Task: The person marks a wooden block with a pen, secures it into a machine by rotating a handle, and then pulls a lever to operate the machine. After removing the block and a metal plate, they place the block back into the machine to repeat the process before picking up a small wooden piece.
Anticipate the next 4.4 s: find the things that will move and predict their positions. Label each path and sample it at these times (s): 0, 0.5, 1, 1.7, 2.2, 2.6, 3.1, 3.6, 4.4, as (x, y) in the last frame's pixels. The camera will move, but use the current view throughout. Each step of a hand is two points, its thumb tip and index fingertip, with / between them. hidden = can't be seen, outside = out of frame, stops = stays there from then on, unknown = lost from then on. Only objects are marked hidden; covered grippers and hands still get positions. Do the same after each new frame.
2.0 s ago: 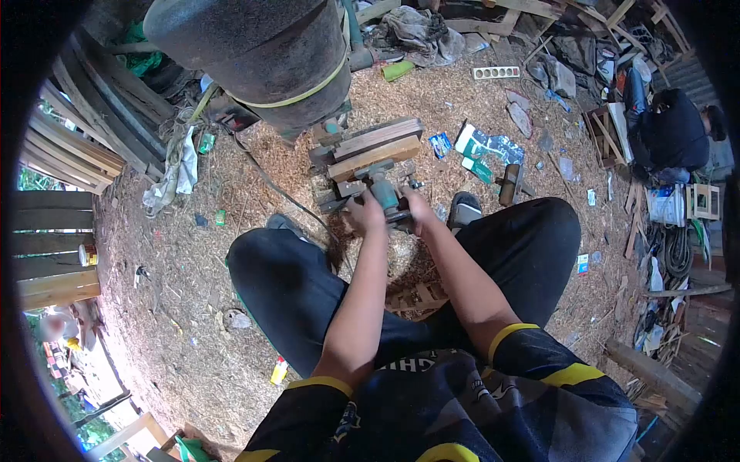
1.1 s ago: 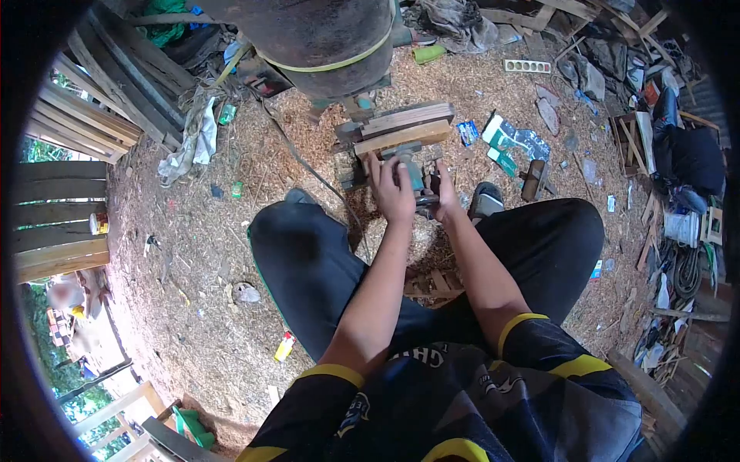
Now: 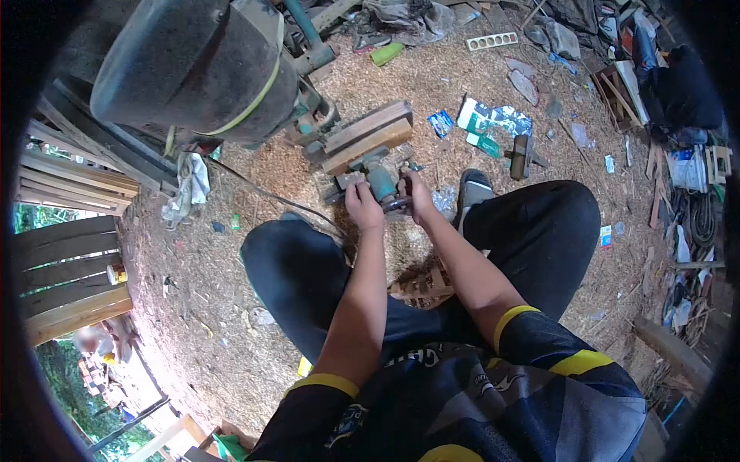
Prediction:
long thin wooden stick: hidden hidden hidden (559, 211) (559, 211) (565, 211) (512, 163) (504, 161) (504, 161)
left hand: (360, 182)/(368, 185) (358, 182)/(360, 180) (467, 159)/(463, 154) (438, 237)/(435, 231) (444, 239)/(441, 232) (452, 240)/(452, 233) (456, 237)/(454, 231) (454, 237)/(451, 232) (443, 226)/(443, 221)
right hand: (408, 168)/(402, 187) (430, 170)/(429, 175) (658, 156)/(643, 156) (489, 189)/(488, 182) (482, 198)/(480, 182) (537, 215)/(540, 206) (521, 178)/(527, 170) (484, 183)/(482, 171) (483, 182)/(484, 169)

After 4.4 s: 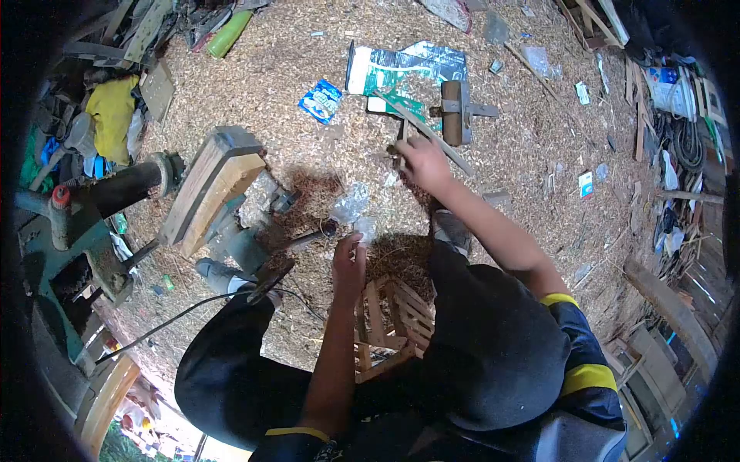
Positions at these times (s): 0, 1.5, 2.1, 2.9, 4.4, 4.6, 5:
long thin wooden stick: (428, 133) (432, 144) (371, 162) (397, 122) hidden hidden (133, 437)
short flat wooden piece: (401, 143) (426, 129) (452, 127) stops
left hand: (360, 246)/(359, 236) (362, 249)/(361, 240) (363, 252)/(362, 244) (362, 250)/(363, 242) (85, 342)/(101, 333) (128, 301)/(185, 246) (268, 311)/(243, 285)
right hand: (403, 168)/(399, 149) (445, 161)/(448, 153) (405, 184)/(398, 169) (406, 154)/(408, 141) outside (228, 367)/(287, 274) (236, 247)/(226, 215)

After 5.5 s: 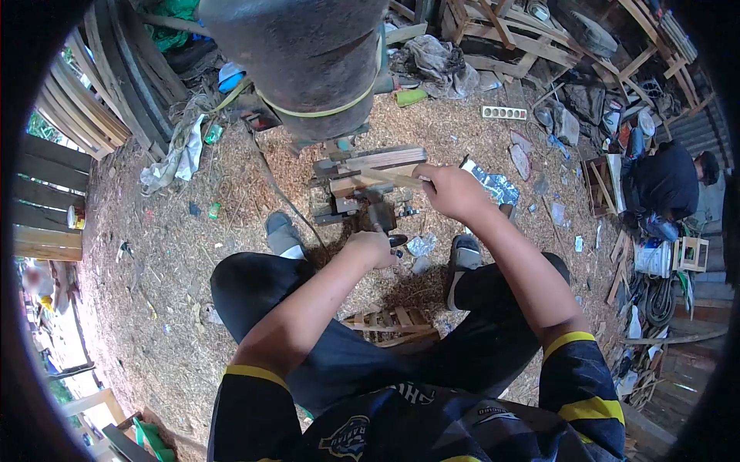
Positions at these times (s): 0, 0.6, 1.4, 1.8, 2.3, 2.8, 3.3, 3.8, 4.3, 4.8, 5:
long thin wooden stick: (393, 178) (418, 182) (439, 197) (449, 204) stops
metal handwheel with crank: (388, 241) (390, 241) (397, 227) (385, 242) stops
teal machine lever with black grip: (382, 49) (382, 49) (382, 49) (382, 49) (382, 49) outside hidden hidden outside outside outside
left hand: (394, 261)/(372, 227) (393, 262)/(373, 245) (413, 251)/(410, 228) (359, 191)/(358, 144) (337, 81)/outside (326, 72)/outside (310, 93)/(294, 5) (290, 115)/(267, 35) (315, 131)/(275, 69) (308, 137)/(275, 82) (293, 139)/(270, 80)
right hand: (427, 186)/(420, 179) (448, 192)/(443, 183) (491, 193)/(497, 183) (437, 160)/(437, 152) outside outside unknown

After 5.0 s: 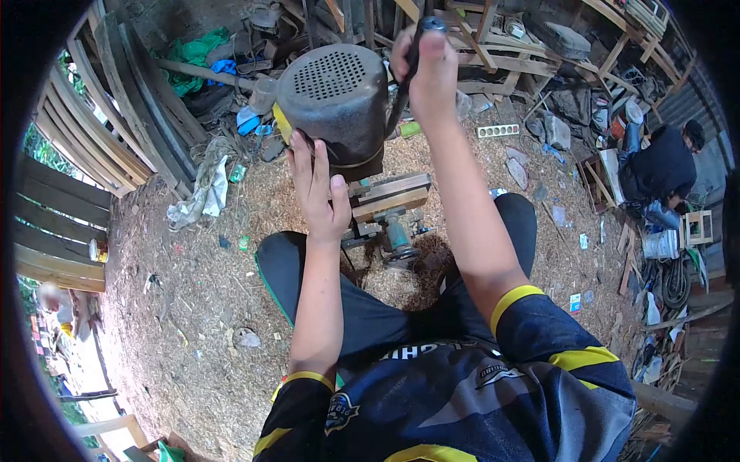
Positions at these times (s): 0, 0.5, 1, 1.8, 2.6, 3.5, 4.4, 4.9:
teal machine lever with black grip: (406, 81) hidden hidden (382, 67) stops
left hand: (335, 174)/(319, 136) (309, 168)/(291, 136) (373, 203)/(383, 189) (462, 236)/(464, 228) (458, 214)/(473, 208) (331, 243)/(341, 226) (232, 289)/(243, 256) (446, 206)/(448, 203)
right hand: (419, 30)/(397, 48) (381, 81)/(380, 75) (462, 128)/(461, 127) (517, 288)/(517, 286) (571, 267)/(570, 261) (506, 162)/(499, 157) (496, 149)/(488, 139) (597, 174)/(594, 167)

